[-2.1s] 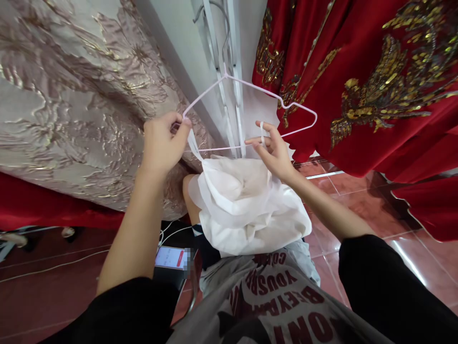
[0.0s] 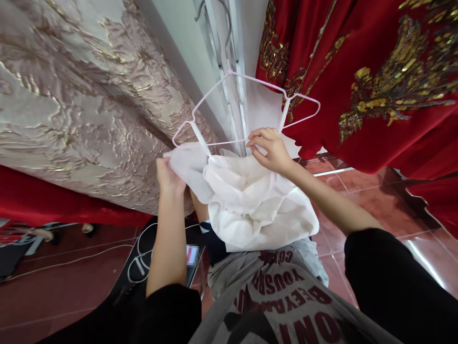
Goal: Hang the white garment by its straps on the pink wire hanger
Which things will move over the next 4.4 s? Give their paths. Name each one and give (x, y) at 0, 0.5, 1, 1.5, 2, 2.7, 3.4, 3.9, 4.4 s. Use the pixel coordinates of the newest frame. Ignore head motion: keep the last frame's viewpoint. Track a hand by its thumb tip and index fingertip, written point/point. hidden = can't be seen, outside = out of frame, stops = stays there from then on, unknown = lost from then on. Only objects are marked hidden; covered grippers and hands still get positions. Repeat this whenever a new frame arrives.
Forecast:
left hand: (176, 153)/(185, 156) (172, 155)/(173, 150) (146, 140)/(146, 128) (201, 114)/(204, 114) (229, 148)/(233, 143) (170, 128)/(176, 127) (201, 103)/(205, 101) (200, 106)/(202, 104) (205, 106)/(203, 105)
right hand: (254, 148)/(248, 150) (256, 148)/(249, 149) (258, 147)/(253, 152) (256, 149)/(249, 155) (256, 150)/(249, 156) (255, 151)/(249, 157) (264, 153)/(256, 158) (280, 170)/(284, 166) (287, 154)/(294, 161)

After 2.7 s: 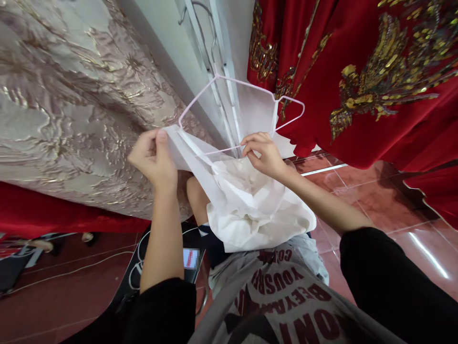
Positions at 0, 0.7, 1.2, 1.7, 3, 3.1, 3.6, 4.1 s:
pink wire hanger: (225, 115) (226, 113) (224, 111) (224, 111) (239, 113) (239, 113) (233, 113) (223, 115)
white garment: (255, 204) (256, 203) (255, 201) (255, 202) (248, 198) (249, 198) (258, 196) (257, 200)
left hand: (162, 133)/(168, 131) (192, 106)/(196, 104) (190, 110)/(193, 107) (195, 110)/(194, 108) (299, 178)/(297, 196) (288, 169)/(290, 171) (256, 143)/(263, 135) (250, 151)/(260, 141)
right hand: (250, 151)/(244, 158) (258, 153)/(251, 159) (277, 169)/(281, 164) (282, 153)/(290, 160) (338, 160)/(296, 157) (337, 152)/(311, 143) (376, 105)/(351, 96) (267, 108)/(284, 117)

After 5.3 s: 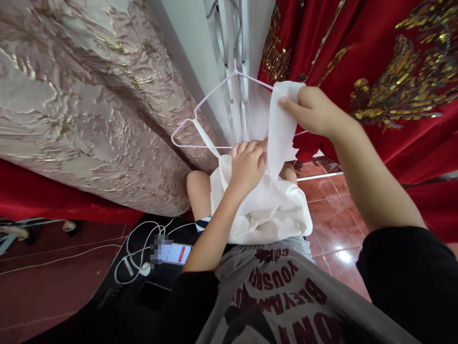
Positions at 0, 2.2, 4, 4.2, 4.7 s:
pink wire hanger: (238, 115) (245, 108) (237, 110) (237, 112) (238, 108)
white garment: (263, 199) (248, 189) (249, 190) (247, 189) (245, 186)
left hand: (263, 153)/(272, 143) (192, 154)/(191, 156) (191, 107)/(170, 107) (208, 117)/(196, 104) (183, 121)/(177, 86)
right hand: (274, 104)/(296, 117) (291, 85)/(316, 101) (282, 89)/(304, 113) (278, 101)/(297, 117) (268, 207)/(264, 207)

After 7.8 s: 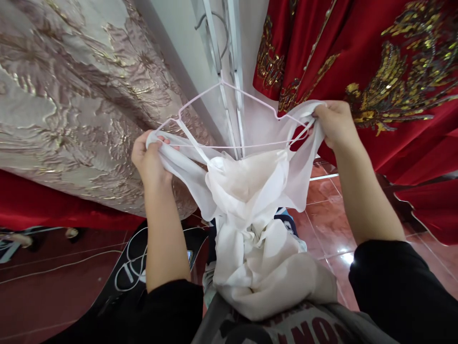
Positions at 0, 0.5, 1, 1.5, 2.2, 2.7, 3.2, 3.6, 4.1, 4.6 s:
pink wire hanger: (228, 118) (236, 111) (241, 110) (245, 116) (242, 120) (242, 119) (242, 120) (243, 119) (238, 121) (230, 118)
white garment: (254, 226) (256, 227) (253, 233) (255, 234) (247, 236) (249, 235) (250, 233) (250, 234) (253, 234) (254, 227)
left hand: (162, 144)/(153, 134) (172, 148)/(164, 141) (177, 150)/(170, 145) (205, 147)/(203, 139) (160, 185)/(152, 178) (172, 184)/(165, 159) (177, 157)/(135, 114) (176, 165)/(147, 145) (200, 127)/(198, 128) (182, 122)/(170, 137)

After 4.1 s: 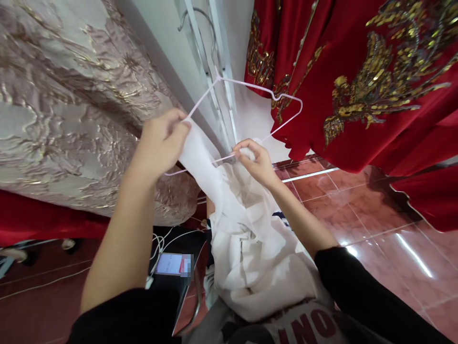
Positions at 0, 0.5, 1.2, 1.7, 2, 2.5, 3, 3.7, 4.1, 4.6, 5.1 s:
pink wire hanger: (229, 119) (221, 117) (224, 117) (227, 111) (226, 116) (222, 121) (223, 121) (227, 119) (225, 120) (214, 123) (218, 123)
white garment: (250, 234) (252, 227) (253, 227) (252, 224) (253, 230) (252, 232) (253, 232) (245, 233) (249, 229) (252, 230) (256, 228)
left hand: (190, 128)/(189, 129) (171, 124)/(159, 140) (189, 142)/(171, 122) (172, 155)/(158, 153) (211, 168)/(210, 168) (203, 172)/(203, 169) (200, 178)/(197, 177) (172, 151)/(174, 152) (144, 177)/(129, 169) (191, 165)/(198, 168) (194, 164)/(200, 168)
right hand: (236, 153)/(236, 152) (295, 119)/(299, 109) (270, 108)/(282, 104) (241, 144)/(232, 138) (230, 151)/(235, 153) (225, 159)/(233, 162) (228, 160)/(237, 162) (231, 158)/(239, 161) (229, 157)/(236, 159) (264, 139)/(274, 123) (274, 113)/(276, 118)

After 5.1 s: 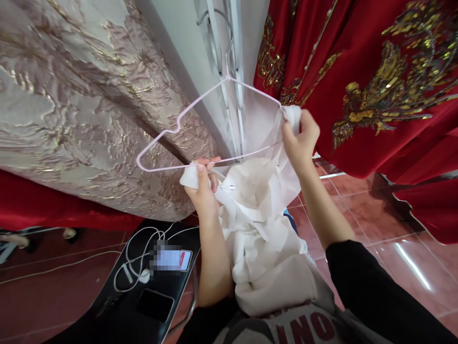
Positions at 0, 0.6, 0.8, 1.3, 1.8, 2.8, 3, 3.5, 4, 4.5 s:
pink wire hanger: (228, 121) (231, 117) (237, 117) (238, 117) (238, 117) (236, 118) (232, 114) (230, 116) (229, 116) (231, 110)
white garment: (259, 227) (261, 228) (263, 230) (256, 230) (251, 229) (249, 226) (249, 224) (252, 218) (250, 222) (252, 217)
left hand: (202, 161)/(207, 165) (205, 158)/(209, 163) (211, 157)/(213, 162) (206, 171)/(205, 163) (167, 146)/(166, 126) (200, 129)/(185, 137) (194, 130)/(173, 132) (185, 127)/(169, 132) (187, 133)/(177, 139) (196, 138)/(181, 124)
right hand: (282, 115)/(284, 120) (313, 138)/(317, 141) (296, 166)/(304, 159) (251, 144)/(257, 138) (253, 146)/(259, 146) (250, 148)/(252, 148) (268, 146)/(268, 145) (302, 102)/(312, 94) (270, 125)/(276, 110) (286, 94)/(289, 83)

